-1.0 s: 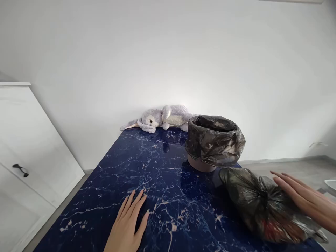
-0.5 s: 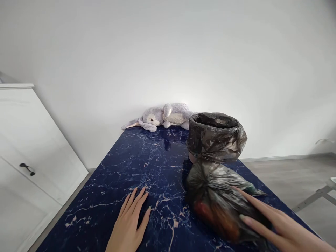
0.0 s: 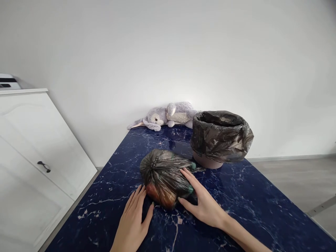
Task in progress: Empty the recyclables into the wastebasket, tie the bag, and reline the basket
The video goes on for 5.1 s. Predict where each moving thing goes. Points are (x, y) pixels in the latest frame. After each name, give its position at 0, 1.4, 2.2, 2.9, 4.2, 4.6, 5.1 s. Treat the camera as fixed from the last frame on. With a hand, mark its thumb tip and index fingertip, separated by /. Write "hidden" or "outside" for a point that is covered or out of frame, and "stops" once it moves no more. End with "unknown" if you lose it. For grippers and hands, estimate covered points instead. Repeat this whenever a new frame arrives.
black plastic bag: (167, 176) (162, 156) (162, 154) stops
left hand: (150, 206)/(149, 186) (148, 170)/(148, 163) (152, 170)/(155, 170) (144, 165)/(144, 168) (145, 164)/(144, 166) (146, 164)/(143, 165) (145, 164)/(142, 168)
right hand: (182, 197)/(181, 169) (174, 177)/(172, 168) (172, 176)/(171, 171) (179, 167)/(178, 170) (175, 173)/(174, 168) (176, 172)/(175, 170) (176, 171)/(176, 170)

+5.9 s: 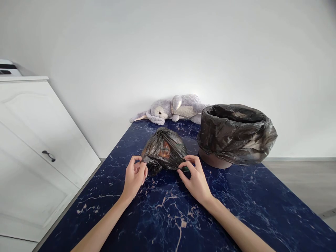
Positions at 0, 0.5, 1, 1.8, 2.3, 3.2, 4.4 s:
black plastic bag: (164, 149) (164, 149) (165, 148) (180, 158) (171, 163) (168, 168) (163, 172)
left hand: (146, 159)/(143, 165) (145, 160)/(143, 165) (146, 152)/(142, 157) (169, 149)/(163, 153) (153, 133)/(145, 134) (166, 141)/(160, 145) (154, 178)/(149, 176)
right hand: (181, 169)/(180, 168) (181, 169)/(180, 168) (184, 166)/(183, 165) (172, 175)/(173, 172) (171, 183)/(173, 190) (166, 194)/(168, 192) (180, 172)/(180, 170)

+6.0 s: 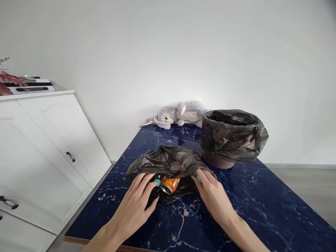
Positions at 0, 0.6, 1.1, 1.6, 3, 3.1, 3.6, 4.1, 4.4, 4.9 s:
black plastic bag: (169, 168) (165, 178) (165, 178) (167, 175) (179, 170) (180, 174) (177, 176) (177, 176) (177, 175) (179, 172)
clear water bottle with teal cap: (196, 176) (186, 247) (94, 179) (113, 160) (130, 153) stops
orange soda can: (170, 184) (170, 184) (170, 184) (170, 184) (168, 195) (149, 196) (105, 194) (105, 180) (114, 172) (116, 170)
left hand: (156, 196)/(159, 185) outside/(190, 217) (113, 176)/(104, 165) (126, 160)/(114, 154) (167, 208)/(158, 185) (150, 207)/(138, 188) (103, 193)/(87, 186) (112, 170)/(93, 165) (121, 162)/(99, 155) (156, 189)/(166, 179)

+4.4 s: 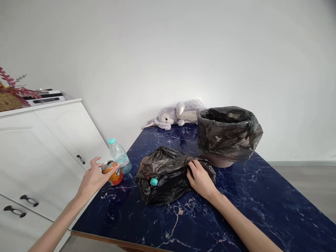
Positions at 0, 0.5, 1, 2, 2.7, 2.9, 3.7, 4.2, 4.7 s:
black plastic bag: (171, 175) (170, 172) (164, 167) (168, 176) (167, 178) (168, 177) (167, 172) (171, 173) (178, 180)
orange soda can: hidden hidden (142, 173) (110, 199) (104, 189) (104, 188) (101, 185) stops
clear water bottle with teal cap: (154, 180) (154, 180) (154, 180) hidden hidden hidden (161, 181) (161, 179) hidden
left hand: (118, 164)/(100, 158) (149, 188)/(160, 179) (146, 172)/(141, 177) (108, 196)/(104, 185) (110, 175)/(96, 173) unknown
right hand: (189, 170)/(184, 167) (186, 178)/(173, 164) (179, 183)/(166, 173) (184, 174)/(180, 169) (183, 175)/(180, 171) (183, 175)/(180, 171) (182, 176)/(175, 173) (184, 174)/(180, 173) (190, 172)/(190, 164)

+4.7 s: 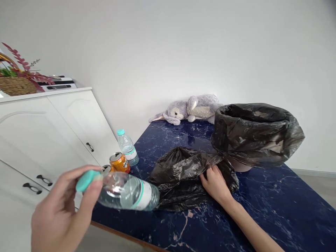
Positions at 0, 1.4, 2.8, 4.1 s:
black plastic bag: (188, 178) (186, 179) (193, 183) (195, 197)
right hand: (201, 170)/(201, 162) (201, 169)/(200, 160) (233, 215)/(225, 193) unknown

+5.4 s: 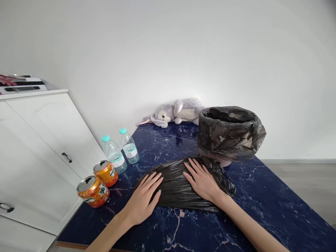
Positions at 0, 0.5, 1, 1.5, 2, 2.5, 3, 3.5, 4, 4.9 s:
black plastic bag: (178, 185) (178, 194) (191, 202) (194, 199) (194, 194) (192, 191) (194, 193) (194, 186) (193, 186) (251, 185)
left hand: (159, 192)/(165, 178) (146, 201)/(141, 204) unknown
right hand: (185, 174)/(185, 163) (175, 199)/(176, 174) (178, 231)/(178, 200) (206, 189)/(216, 167) (187, 225)/(193, 195) (205, 211)/(202, 213) (191, 202)/(188, 181) (189, 195)/(185, 178) (188, 194)/(186, 177) (256, 195)/(245, 175)

